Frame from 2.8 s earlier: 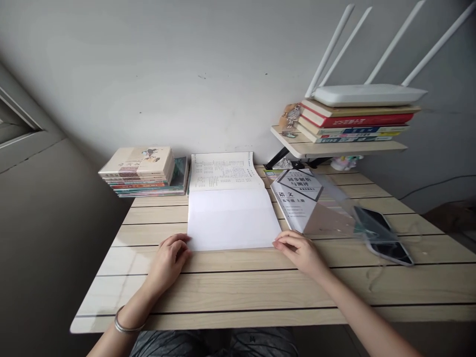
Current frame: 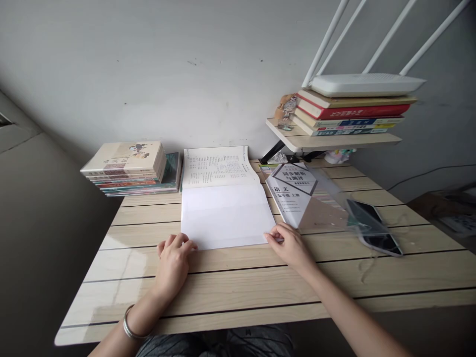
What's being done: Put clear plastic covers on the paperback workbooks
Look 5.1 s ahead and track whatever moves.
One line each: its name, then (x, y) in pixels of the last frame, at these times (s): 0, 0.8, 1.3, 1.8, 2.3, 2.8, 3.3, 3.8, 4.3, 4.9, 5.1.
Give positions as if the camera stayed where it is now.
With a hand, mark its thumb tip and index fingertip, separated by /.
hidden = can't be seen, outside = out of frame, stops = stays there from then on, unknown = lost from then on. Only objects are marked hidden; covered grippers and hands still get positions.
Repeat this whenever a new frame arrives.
left hand: (180, 250)/(196, 250) (214, 269)/(215, 243) (216, 268)/(220, 243) (214, 268)/(220, 243) (214, 267)/(218, 243) (186, 271)/(192, 249) (187, 270)/(193, 249) (183, 268)/(190, 249) (175, 267)/(180, 255) (180, 253)/(187, 256) (180, 254)/(192, 249)
right hand: (268, 233)/(275, 241) (271, 233)/(271, 236) (236, 251)/(223, 238) (217, 272)/(224, 240) (258, 255)/(272, 234) (263, 253)/(276, 236) (199, 282)/(206, 246) (272, 255)/(275, 234) (280, 255)/(278, 235) (293, 246)/(270, 236) (291, 239)/(272, 234)

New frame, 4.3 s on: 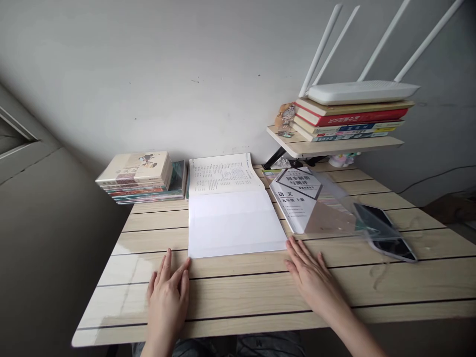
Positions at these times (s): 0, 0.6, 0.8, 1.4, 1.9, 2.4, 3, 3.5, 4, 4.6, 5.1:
white and brown workbook in a clear plastic cover: (229, 203) (229, 203) (228, 204) (224, 170) (222, 176) (224, 177) (232, 168) (228, 206) stops
left hand: (183, 273)/(187, 260) (187, 258)/(194, 261) (187, 259)/(199, 254) (215, 204)/(222, 194) (217, 197)/(221, 187) (220, 194)/(220, 185) (198, 169)/(200, 176) (199, 205)/(196, 201) (198, 216)/(193, 211) (217, 249)/(221, 243) (209, 249)/(212, 246)
right hand: (287, 261)/(284, 241) (299, 251)/(275, 242) (297, 244)/(277, 240) (258, 141)/(257, 144) (248, 172)/(253, 173) (254, 173)/(257, 174) (258, 172)/(252, 164) (248, 195)/(247, 201) unknown

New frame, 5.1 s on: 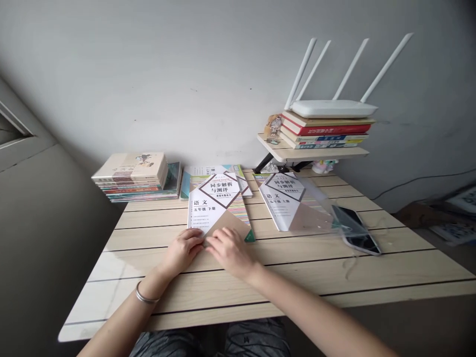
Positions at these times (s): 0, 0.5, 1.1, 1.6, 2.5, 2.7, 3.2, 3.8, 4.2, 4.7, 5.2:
white and brown workbook in a clear plastic cover: (218, 207) (218, 207) (221, 209) (219, 209) (228, 231) (228, 231) (225, 226) (224, 229) (214, 228) (220, 229) (222, 203)
left hand: (202, 244)/(205, 242) (194, 245)/(192, 248) (193, 221)/(193, 218) (191, 204)/(190, 204) (193, 227)/(197, 224) (193, 262)/(197, 261) (185, 258)/(186, 262) (181, 235)/(176, 232) (170, 242)/(167, 236) (171, 254)/(170, 245) (195, 231)/(200, 226)
right hand: (210, 244)/(211, 240) (245, 242)/(242, 239) (237, 201)/(237, 202) (245, 210)/(242, 209) (211, 261)/(208, 256) (199, 264)/(199, 259) (263, 259)/(258, 258) (268, 249)/(263, 246) (252, 233)/(252, 228) (252, 221)/(253, 222) (252, 198)/(252, 198)

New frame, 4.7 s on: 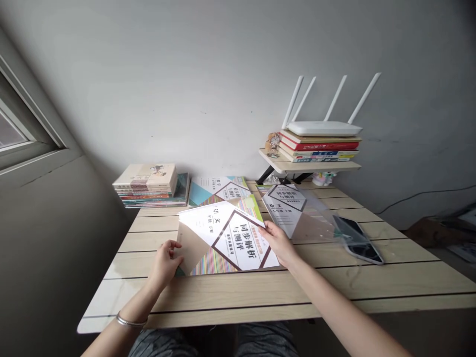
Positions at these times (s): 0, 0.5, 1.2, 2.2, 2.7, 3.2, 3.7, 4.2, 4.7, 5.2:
white and brown workbook in a clear plastic cover: (227, 234) (228, 211) (226, 210) (228, 210) (235, 210) (224, 212) stops
left hand: (180, 257)/(179, 249) (203, 235)/(208, 232) (193, 231)/(195, 232) (198, 215)/(192, 215) (198, 185)/(198, 189) (204, 221)/(200, 214) (206, 242)/(206, 243) (200, 242)/(200, 244) (200, 243)/(200, 240) (198, 246)/(202, 240)
right hand: (257, 227)/(257, 228) (256, 207)/(256, 207) (249, 232)/(248, 231) unknown

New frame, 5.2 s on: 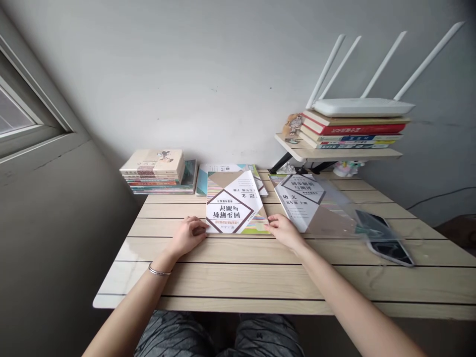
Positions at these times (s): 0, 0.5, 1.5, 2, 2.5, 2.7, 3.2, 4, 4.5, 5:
left hand: (205, 234)/(209, 228) (210, 233)/(212, 228) (206, 228)/(204, 226) (214, 208)/(210, 207) (214, 183)/(217, 181) (214, 182)/(219, 179) (216, 230)/(217, 233) (192, 226)/(193, 228) (190, 225)/(191, 228) (188, 224)/(190, 227)
right hand: (263, 225)/(267, 221) (214, 237)/(214, 234) (268, 228)/(267, 229) (252, 221)/(256, 218) (254, 238)/(252, 238) (258, 238)/(254, 236) (218, 230)/(217, 230) (279, 229)/(276, 232) (272, 211)/(267, 207) (233, 192)/(237, 188)

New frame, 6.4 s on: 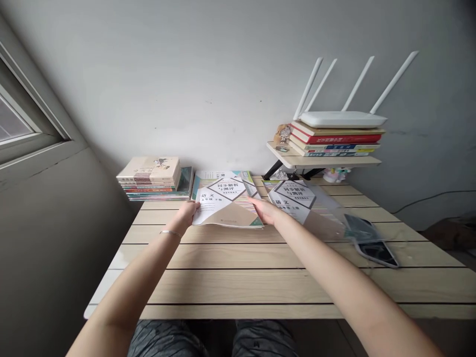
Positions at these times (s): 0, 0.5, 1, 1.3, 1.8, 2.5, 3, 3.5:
white and brown workbook in a clear plastic cover: (228, 201) (225, 204) (228, 231) (229, 234) (227, 234) (228, 234) (221, 229) (229, 187)
left hand: (202, 203)/(204, 201) (200, 208)/(200, 213) unknown
right hand: (245, 199)/(240, 203) (246, 208)/(246, 214) (256, 237)/(257, 247) (240, 237)/(237, 226) (245, 211)/(245, 208) (259, 209)/(259, 212) (263, 223)/(264, 227) (262, 191)/(264, 194)

